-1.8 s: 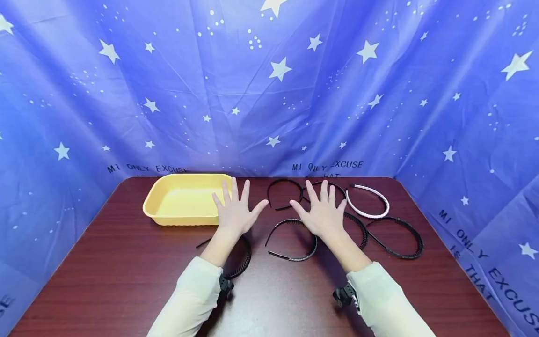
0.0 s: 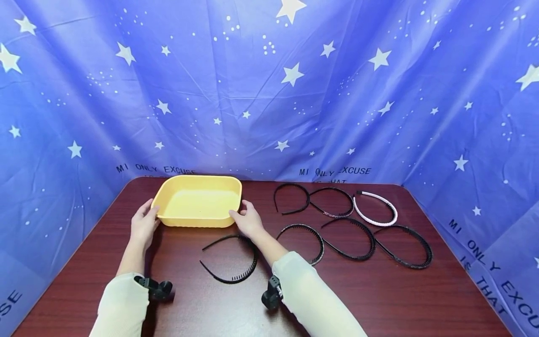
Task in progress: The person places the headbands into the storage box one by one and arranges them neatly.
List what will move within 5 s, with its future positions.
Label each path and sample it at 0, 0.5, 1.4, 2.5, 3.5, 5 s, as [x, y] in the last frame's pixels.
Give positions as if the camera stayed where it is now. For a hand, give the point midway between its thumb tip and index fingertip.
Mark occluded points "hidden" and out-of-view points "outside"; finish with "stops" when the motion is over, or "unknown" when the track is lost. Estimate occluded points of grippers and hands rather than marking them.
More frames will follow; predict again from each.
yellow plastic storage box: [198, 200] [203, 199] [233, 204] [239, 206] stops
left hand: [155, 203] [163, 202] [194, 206] [201, 208] stops
right hand: [239, 205] [245, 206] [276, 209] [282, 213] [311, 206] [390, 215]

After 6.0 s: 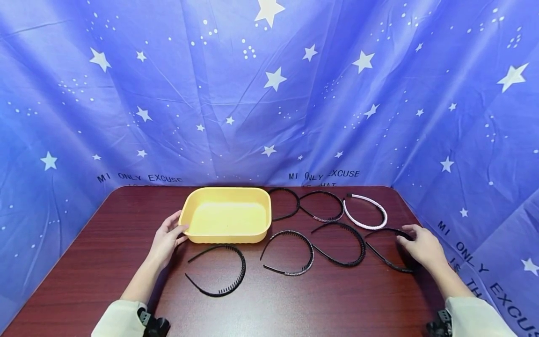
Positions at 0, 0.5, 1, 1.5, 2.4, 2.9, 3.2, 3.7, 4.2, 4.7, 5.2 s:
black toothed headband: [393, 251] [393, 251] [395, 250] [394, 250] [397, 243] [393, 238] [391, 235] [375, 230] [360, 223] [347, 219] [337, 218]
right hand: [406, 234] [411, 239] [415, 239] [418, 237] [418, 230] unknown

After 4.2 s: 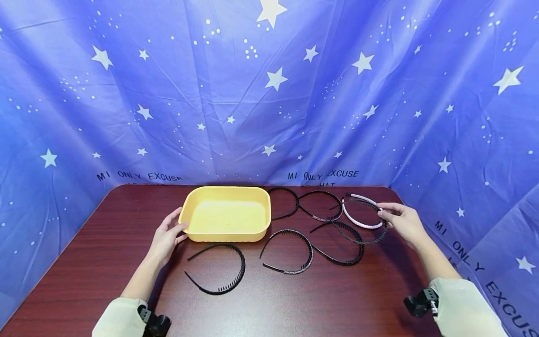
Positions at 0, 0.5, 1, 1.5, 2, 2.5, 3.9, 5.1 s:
black toothed headband: [359, 222] [346, 217] [337, 216] [327, 215] [317, 211] [306, 210] [280, 210] [263, 209]
right hand: [383, 210] [372, 205] [362, 204] [352, 200] [340, 197] [328, 195] [301, 195] [284, 194]

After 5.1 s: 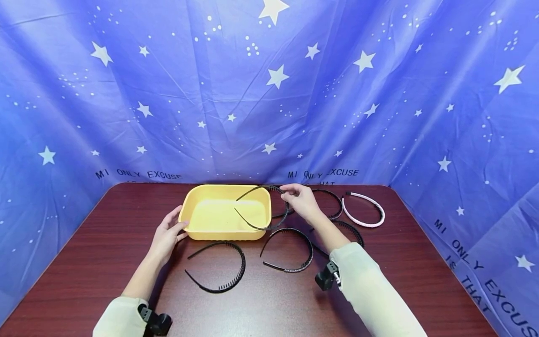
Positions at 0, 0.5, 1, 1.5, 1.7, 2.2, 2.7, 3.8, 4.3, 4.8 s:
black toothed headband: [264, 208] [259, 207] [256, 206] [251, 208] [249, 208] [246, 207] [243, 210] [242, 213] stops
right hand: [285, 193] [281, 192] [278, 191] [273, 193] [271, 193] [267, 194] [263, 195] [257, 201] stops

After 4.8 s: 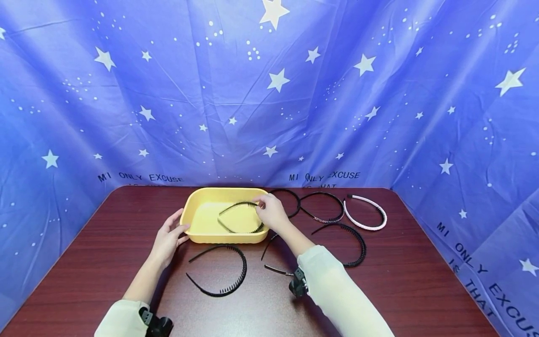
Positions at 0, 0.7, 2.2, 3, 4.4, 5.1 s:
right hand: [257, 205] [261, 200] [328, 196] [370, 202] [389, 224] [392, 225]

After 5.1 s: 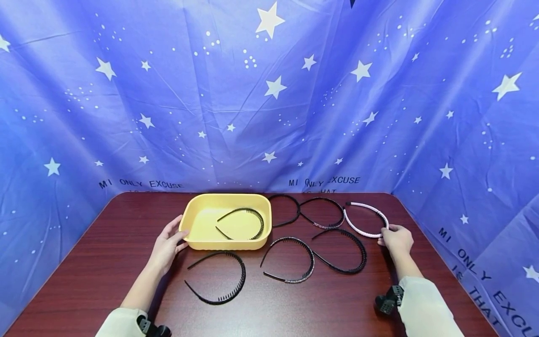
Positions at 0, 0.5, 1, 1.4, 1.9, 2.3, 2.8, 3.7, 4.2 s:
pale pink headband: [366, 219] [369, 219] [372, 217] [374, 215] [372, 214] [368, 213] [363, 212] [352, 212] [341, 209]
right hand: [393, 230] [396, 228] [399, 225] [402, 224] [399, 222] [395, 220] [390, 220] [379, 218] [369, 214]

